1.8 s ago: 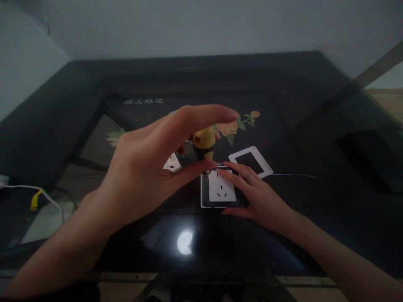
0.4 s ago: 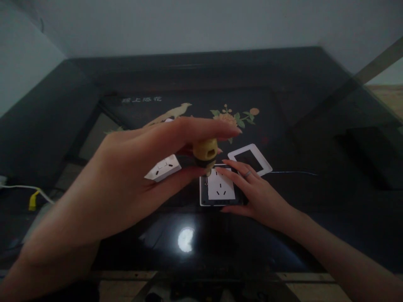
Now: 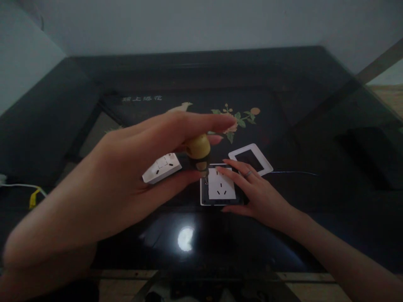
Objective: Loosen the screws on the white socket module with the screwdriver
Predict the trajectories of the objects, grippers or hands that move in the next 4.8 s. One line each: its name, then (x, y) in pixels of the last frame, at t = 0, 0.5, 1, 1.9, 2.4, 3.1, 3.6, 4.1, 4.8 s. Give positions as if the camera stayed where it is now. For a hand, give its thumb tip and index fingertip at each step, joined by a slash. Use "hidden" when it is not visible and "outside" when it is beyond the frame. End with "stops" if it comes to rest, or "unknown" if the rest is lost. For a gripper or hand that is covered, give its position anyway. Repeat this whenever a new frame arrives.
yellow and black screwdriver: (200, 157) (199, 169) (201, 173) (185, 136) (186, 159) (192, 180) (188, 186) stops
white socket module with dark rim: (222, 184) (222, 184) (222, 184) (222, 184) (225, 187) (227, 190) (229, 191) (230, 192) (231, 194)
left hand: (205, 171)/(231, 125) (201, 184)/(242, 133) (208, 190)/(246, 139) (199, 152)/(199, 85) (197, 147)/(199, 114) (202, 164)/(209, 152) (200, 172)/(212, 165) (202, 192)/(224, 166) (210, 214)/(229, 175)
right hand: (224, 206)/(216, 169) (223, 206)/(216, 169) (223, 206)/(218, 169) (225, 208)/(215, 177) (231, 206)/(216, 177) (230, 218)/(218, 180) (235, 209)/(222, 184) (233, 213)/(223, 187) (235, 212)/(231, 197)

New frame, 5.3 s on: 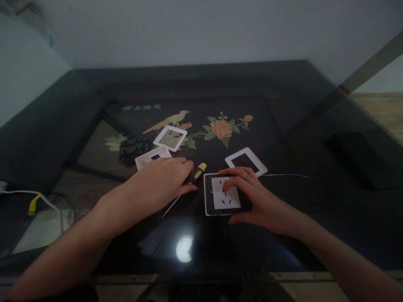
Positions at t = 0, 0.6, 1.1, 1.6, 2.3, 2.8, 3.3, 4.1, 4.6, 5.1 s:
yellow and black screwdriver: (189, 185) (233, 186) (299, 153) (306, 169) (272, 181) (258, 165) (257, 164) (260, 164) (254, 161) (251, 158)
white socket module with dark rim: (225, 194) (218, 187) stops
left hand: (194, 190)/(190, 178) (224, 192)/(222, 184) (215, 191)/(222, 173) (226, 217)/(223, 171) (221, 211)/(220, 172) stops
right hand: (228, 221)/(223, 195) (242, 194)/(238, 166) (316, 142)/(322, 130) (314, 157)/(328, 148) (262, 193)/(249, 180) (265, 177)/(231, 167) (259, 175)/(239, 155) (260, 174)/(242, 150) (251, 172)/(237, 146) (244, 165)/(239, 139)

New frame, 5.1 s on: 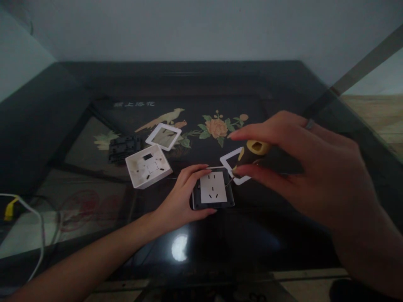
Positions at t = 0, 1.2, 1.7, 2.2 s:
yellow and black screwdriver: (246, 159) (222, 149) (218, 148) (218, 148)
white socket module with dark rim: (213, 188) (213, 196) (192, 176) (199, 177)
left hand: (214, 209)/(213, 173) (213, 217)/(217, 180) (178, 183)/(195, 165) (201, 197)/(199, 169)
right hand: (238, 166)/(232, 139) (226, 149)/(225, 145) (215, 191)/(191, 174) (211, 178)/(202, 168)

